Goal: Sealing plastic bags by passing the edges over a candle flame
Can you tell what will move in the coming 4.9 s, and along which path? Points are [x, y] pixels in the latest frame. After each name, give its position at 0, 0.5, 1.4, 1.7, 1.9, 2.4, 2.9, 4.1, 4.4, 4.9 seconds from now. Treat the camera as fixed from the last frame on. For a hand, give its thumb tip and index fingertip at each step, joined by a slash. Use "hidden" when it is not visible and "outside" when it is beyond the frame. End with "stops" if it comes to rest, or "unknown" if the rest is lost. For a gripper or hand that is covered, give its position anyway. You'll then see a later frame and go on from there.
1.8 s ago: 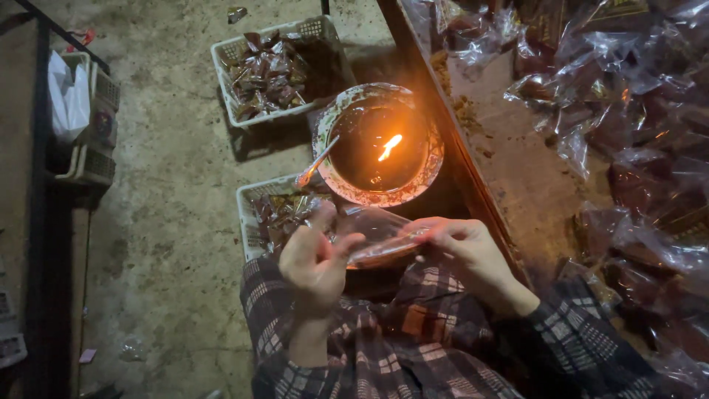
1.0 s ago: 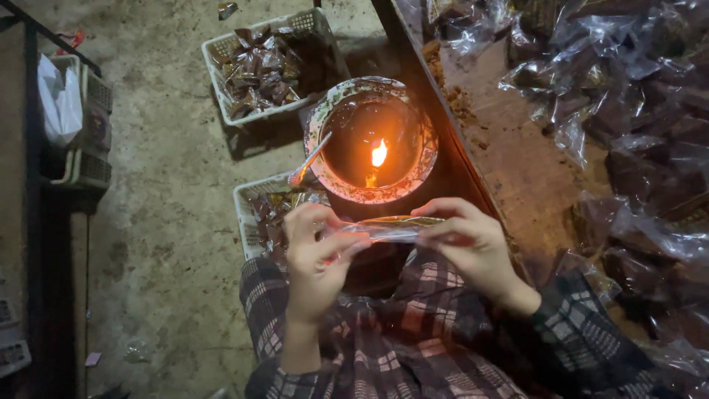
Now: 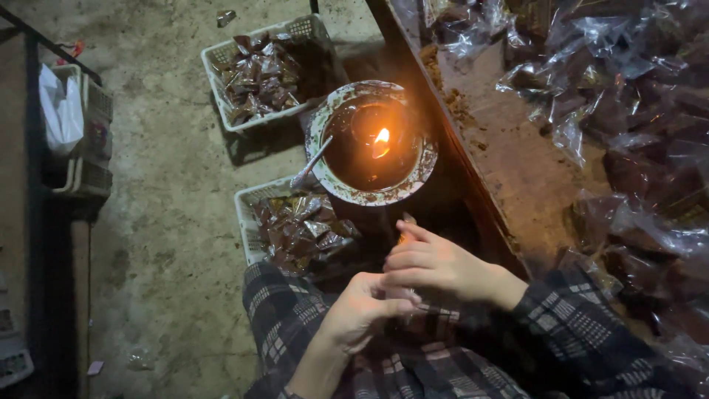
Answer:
clear plastic bag with brown triangular snack: [405, 244] [405, 199] [377, 207] [369, 210] [383, 236] [328, 249] hidden hidden hidden hidden
clear plastic bag with brown triangular snack: [565, 117] [565, 117] [565, 117] [565, 117] [565, 117] [562, 101] [534, 111] [395, 222] [398, 238] [401, 234]
left hand: [411, 310]/[419, 297] [426, 318]/[429, 318] [369, 224]/[379, 210] [372, 232]/[367, 210] [381, 253]/[379, 230] [320, 273]/[314, 256] [365, 265]/[372, 244] [383, 242]/[334, 194] [367, 234]/[368, 233] [397, 243]/[382, 218]
right hand: [406, 290]/[388, 278] [397, 177]/[390, 179] [384, 204]/[394, 218] [382, 220]/[404, 226] [386, 223]/[389, 198] [523, 112]/[562, 86] [542, 144]/[572, 115] [411, 228]/[400, 226] [409, 235]/[406, 226] [421, 229]/[414, 240]

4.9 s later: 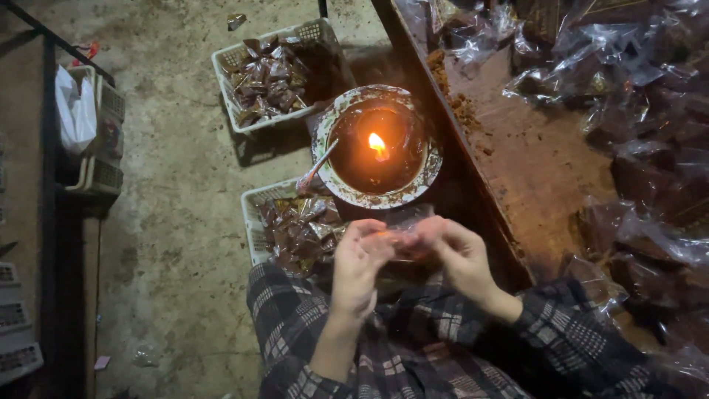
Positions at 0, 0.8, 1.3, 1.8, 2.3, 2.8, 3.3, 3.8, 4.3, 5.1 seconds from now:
clear plastic bag with brown triangular snack: [401, 238] [454, 234] [393, 228] [391, 229] [387, 226] [385, 223] [392, 224] [386, 223] [377, 237] [388, 220]
left hand: [398, 248]/[384, 222] [439, 278]/[433, 260] [405, 247]/[383, 222] [420, 261]/[401, 232] [408, 247]/[391, 230] [386, 243]/[380, 232] [383, 244]/[369, 218] [383, 239]/[369, 215] [394, 244]/[379, 237] [341, 236]/[324, 209]
right hand: [422, 234]/[415, 245] [491, 190]/[475, 202] [411, 264]/[402, 203] [411, 238]/[408, 241] [412, 243]/[410, 253] [407, 249]/[404, 251] [417, 238]/[406, 229] [420, 239]/[407, 233] [408, 247]/[411, 241] [436, 217]/[422, 226]

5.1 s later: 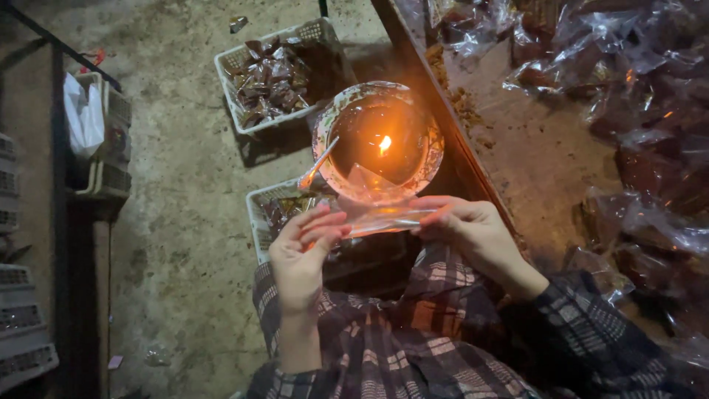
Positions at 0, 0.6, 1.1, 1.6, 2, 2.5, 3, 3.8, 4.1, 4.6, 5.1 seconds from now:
clear plastic bag with brown triangular snack: [383, 217] [399, 222] [397, 217] [398, 217] [407, 216] [421, 258] [421, 255] [401, 199] [399, 204] [374, 215] [389, 231]
left hand: [341, 234]/[324, 207] [384, 254]/[377, 224] [347, 243]/[342, 243] [411, 227]/[415, 216] [396, 229]/[395, 223] [412, 315]/[416, 298] [403, 325]/[408, 317] [430, 342]/[440, 335] [428, 305]/[443, 299] [372, 233]/[367, 214] [385, 237]/[389, 226]
right hand: [436, 214]/[423, 222] [443, 207]/[422, 201] [431, 228]/[430, 226] [432, 216]/[433, 227] [429, 227]/[434, 221] [437, 221]/[436, 211] [404, 275]/[401, 267] [402, 177]/[398, 182] [400, 174]/[398, 181] [385, 222]/[389, 238] [378, 218]/[393, 225]

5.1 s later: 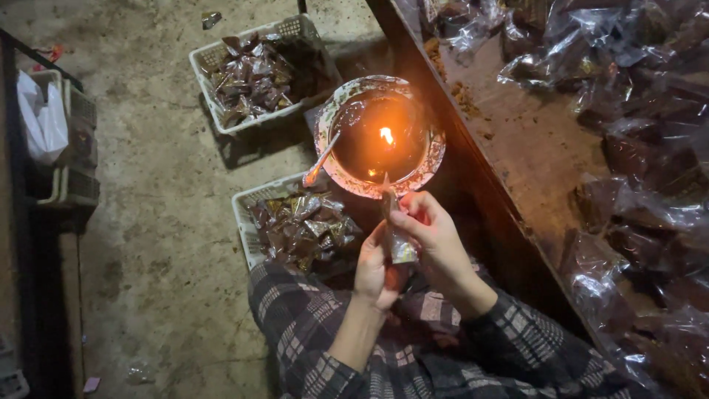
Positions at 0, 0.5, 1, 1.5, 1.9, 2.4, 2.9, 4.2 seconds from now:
clear plastic bag with brown triangular snack: [397, 225] [318, 262] hidden hidden hidden hidden hidden hidden
clear plastic bag with brown triangular snack: [593, 272] [593, 272] [607, 273] [408, 231] [395, 236] [441, 268] [382, 237] [403, 249]
left hand: [392, 231]/[394, 221] [315, 278]/[325, 263] [364, 278]/[374, 263] [421, 248]/[391, 210] [408, 248]/[397, 218] [329, 258]/[361, 222] [406, 264]/[390, 251] [380, 234]/[383, 230]
right hand: [388, 211]/[403, 217] [550, 266]/[579, 233] [601, 264]/[621, 243] [427, 244]/[425, 241] [403, 271]/[405, 245] [450, 286]/[460, 285] [399, 267]/[400, 235] [428, 234]/[436, 247]

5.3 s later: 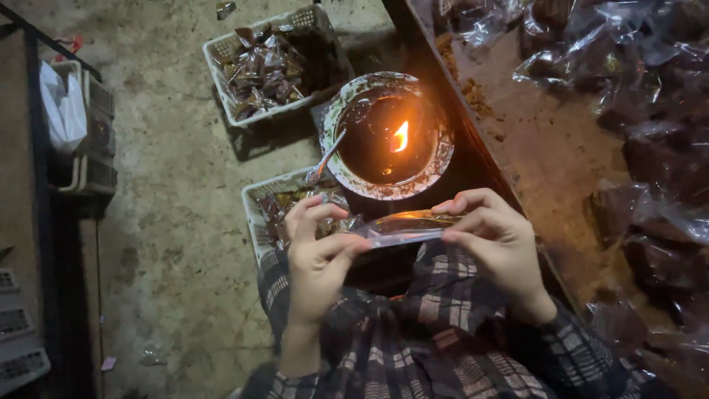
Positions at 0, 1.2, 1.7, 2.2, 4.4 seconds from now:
clear plastic bag with brown triangular snack: [408, 227] [436, 256] [436, 249] [418, 191] hidden
left hand: [372, 242]/[367, 244] [424, 293]/[417, 293] [416, 308]/[414, 308] [432, 334]/[433, 333] [339, 260]/[344, 252]
right hand: [436, 239]/[443, 235] [441, 221]/[455, 221] [419, 266]/[419, 257] [417, 167]/[410, 170] outside

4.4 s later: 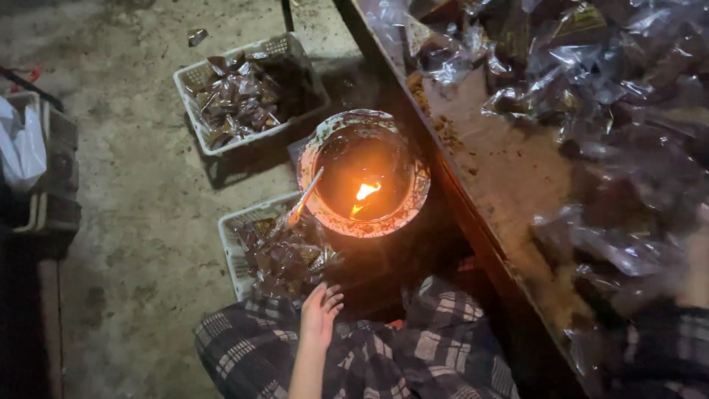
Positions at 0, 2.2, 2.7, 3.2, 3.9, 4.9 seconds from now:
heap of plastic-bagged brown snacks: [631, 139] [563, 68] [522, 67] [538, 48] [521, 182] [521, 182]
clear plastic bag with brown triangular snack: hidden hidden hidden hidden [454, 92] [358, 298]
left hand: [321, 291]/[326, 282] [330, 295]/[336, 290] [325, 299]/[330, 296] [328, 304]/[331, 298] [335, 289]/[342, 283] [386, 309]/[358, 294]
right hand: [677, 192]/[705, 190] [579, 78]/[584, 82] outside [444, 67]/[452, 41] [464, 113]/[451, 84] [394, 319]/[355, 271]

